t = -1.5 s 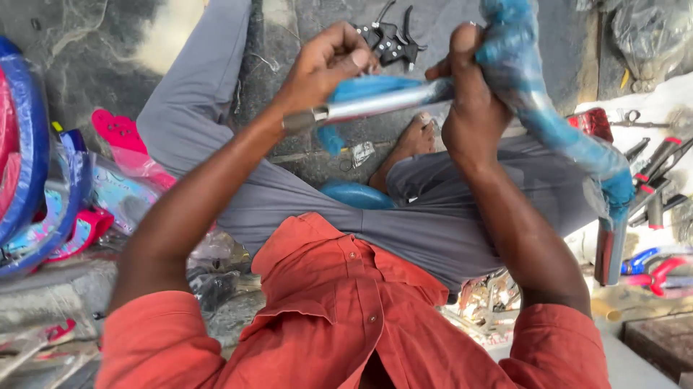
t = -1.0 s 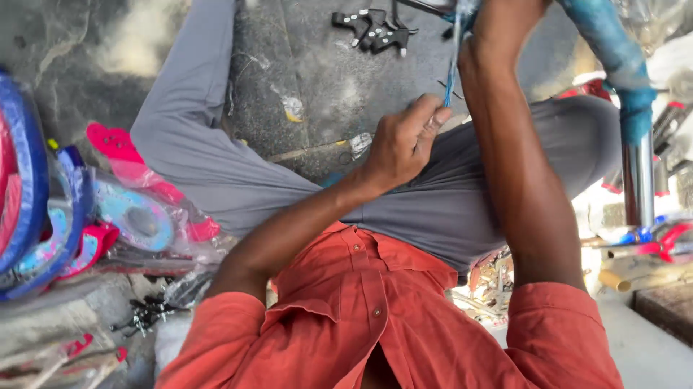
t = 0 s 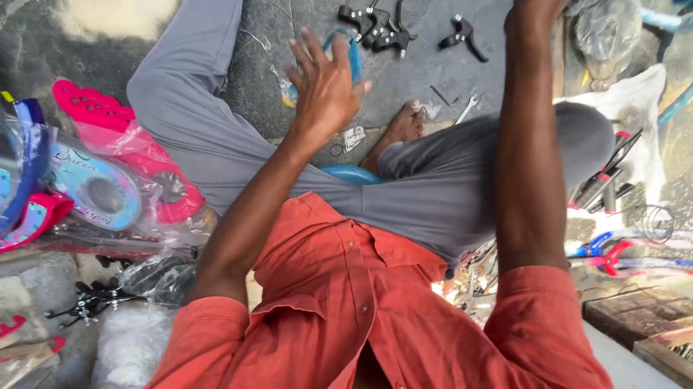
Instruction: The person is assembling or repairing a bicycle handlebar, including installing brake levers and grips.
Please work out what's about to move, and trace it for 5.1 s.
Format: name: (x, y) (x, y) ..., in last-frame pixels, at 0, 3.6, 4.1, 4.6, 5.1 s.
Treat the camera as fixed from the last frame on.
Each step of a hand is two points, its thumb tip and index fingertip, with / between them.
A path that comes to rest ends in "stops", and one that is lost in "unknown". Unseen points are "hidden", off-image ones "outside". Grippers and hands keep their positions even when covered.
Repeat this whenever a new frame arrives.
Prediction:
silver ring spanner: hidden hidden hidden (572, 257) (378, 130)
strip of blue plastic wrap: (344, 49) (310, 188) (310, 188) hidden hidden
right hand: outside/(468, 1) (469, 285)/(467, 286) (477, 294)/(476, 284) (628, 216)/(611, 220) (385, 130)/(369, 127)

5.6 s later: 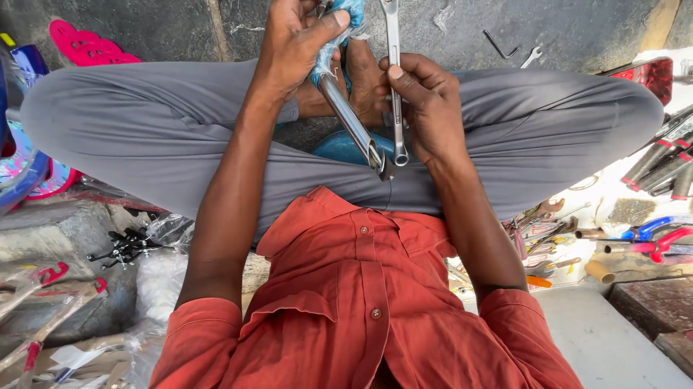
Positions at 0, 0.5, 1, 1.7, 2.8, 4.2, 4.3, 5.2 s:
chrome handlebar with stem, wrapped in blue plastic: (341, 16) (308, 11) (315, 5) outside (318, 4) (337, 9) stops
silver ring spanner: (395, 78) (400, 47) outside outside outside (386, 20) (386, 22) (399, 29)
left hand: (341, 17)/outside (320, 20)/outside (323, 11)/(325, 9) outside/(323, 14) (347, 18)/(334, 20) outside/(342, 14) outside/(339, 16) (345, 22)/(344, 14)
right hand: (392, 73)/(383, 67) (406, 72)/(395, 61) outside (395, 22)/(404, 8) outside (354, 20)/(354, 36) (354, 23)/(354, 39) (373, 34)/(372, 28)

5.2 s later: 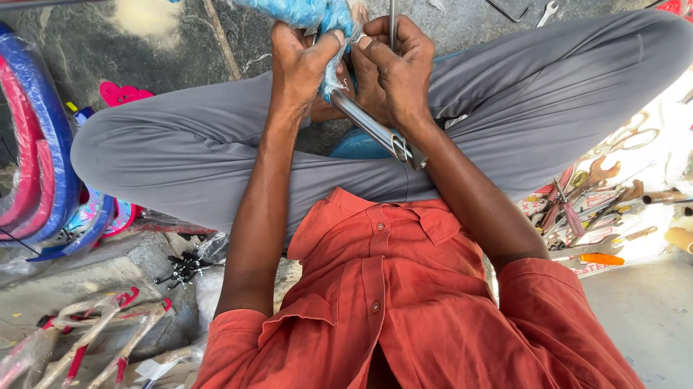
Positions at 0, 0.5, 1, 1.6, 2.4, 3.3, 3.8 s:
chrome handlebar with stem, wrapped in blue plastic: (334, 22) (337, 31) (335, 44) (328, 31) (334, 32) (331, 38) (313, 34)
silver ring spanner: (393, 30) (391, 45) (383, 56) (375, 74) (381, 39) (382, 44) (383, 80)
left hand: (338, 33)/(337, 26) (329, 32)/(341, 34) (309, 27)/(335, 32) (292, 17)/(308, 46) (338, 46)/(332, 30) (355, 62)/(338, 32) (328, 51)/(317, 16)
right hand: (368, 39)/(367, 34) (364, 42)/(370, 12) (356, 56)/(363, 27) (357, 81)/(356, 59) (361, 45)/(360, 32) (355, 41)/(353, 43) (364, 70)/(371, 71)

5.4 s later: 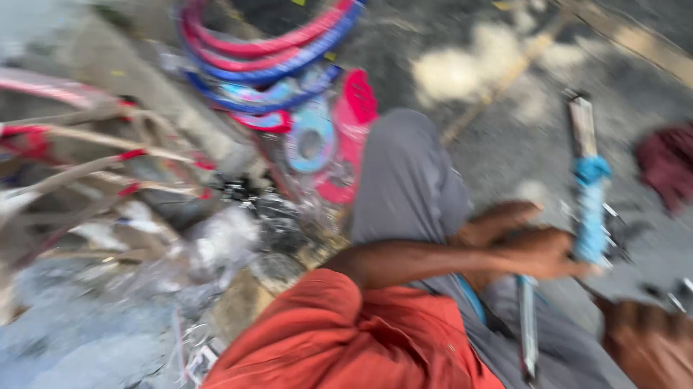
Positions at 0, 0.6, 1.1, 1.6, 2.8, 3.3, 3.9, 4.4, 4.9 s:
chrome handlebar with stem, wrapped in blue plastic: (588, 251) (590, 219) (599, 218) (619, 205) (607, 233) (606, 245) (584, 219) (610, 201) (600, 204)
silver ring spanner: (606, 306) (585, 283) (606, 279) (625, 349) (590, 353) (524, 352) (581, 359) (683, 272) (598, 246)
left hand: (581, 266)/(549, 255) (614, 229)/(590, 233) (621, 229)/(596, 234) (638, 242)/(623, 222) (593, 208)/(614, 206) (605, 222)/(628, 221) (593, 213)/(619, 205) (641, 214)/(623, 209) (617, 209)/(598, 214)
right hand: (599, 306)/(625, 328) (584, 271)/(575, 279) (603, 265)/(602, 267) (609, 336)/(578, 340) (569, 317)/(560, 320) (537, 341)/(547, 343) (629, 342)/(569, 327) (692, 281)/(688, 270) (598, 240)/(593, 235)

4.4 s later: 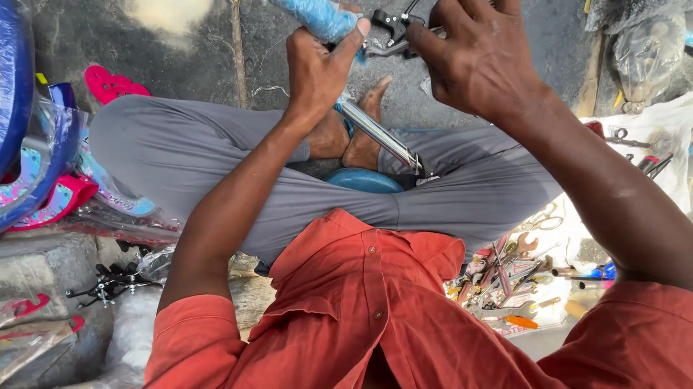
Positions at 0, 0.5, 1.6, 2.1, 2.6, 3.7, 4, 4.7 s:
chrome handlebar with stem, wrapped in blue plastic: (342, 32) (350, 39) (363, 47) (360, 43) (357, 34) (360, 35) (362, 33) (371, 51)
silver ring spanner: (424, 41) (384, 72) (407, 42) (434, 65) hidden (450, 33) (422, 83) (454, 54)
left hand: (365, 23)/(358, 30) (361, 32)/(359, 47) (368, 68)/(364, 57) (368, 55)/(366, 49) (374, 26)/(364, 57) (379, 26)/(373, 48) (382, 24)/(372, 51) (389, 54)/(376, 68)
right hand: (435, 42)/(425, 37) (378, 67)/(374, 67) (417, 32)/(412, 21) (408, 61)/(418, 64) unknown

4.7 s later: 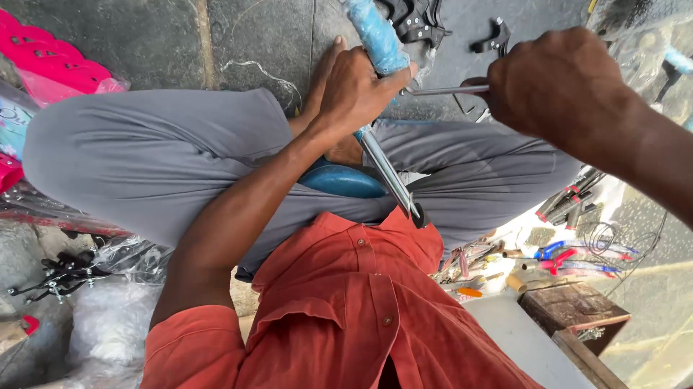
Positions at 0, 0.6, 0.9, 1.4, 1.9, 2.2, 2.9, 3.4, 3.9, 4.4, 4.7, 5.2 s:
chrome handlebar with stem, wrapped in blue plastic: (392, 67) (384, 54) (392, 69) (388, 71) (402, 72) (386, 50) (374, 57) (386, 59) (385, 51) (386, 67) (380, 70) (357, 57)
silver ring spanner: (482, 90) (393, 109) (470, 150) (488, 99) (432, 114) (403, 121) (350, 123) (470, 150) (468, 124) (485, 108) (478, 117) (448, 112)
left hand: (413, 76)/(393, 85) (404, 59)/(384, 73) (409, 74)/(389, 82) (409, 81)/(387, 94) (417, 70)/(405, 71) (403, 46)/(385, 61) (382, 36)/(375, 50) (404, 49)/(393, 53) (404, 49)/(391, 53) (400, 70)/(386, 82) (400, 73)/(387, 79) (379, 58)/(377, 61)
right hand: (485, 92)/(535, 99) (383, 117)/(387, 110) (443, 147)/(448, 144) (495, 115)/(547, 120) (390, 110)/(401, 105) (420, 121)/(422, 110) (349, 138)/(364, 100) (460, 160)/(467, 147) (467, 130)/(476, 135) (477, 106)/(511, 109) (478, 124)/(501, 123) (443, 115)/(458, 122)

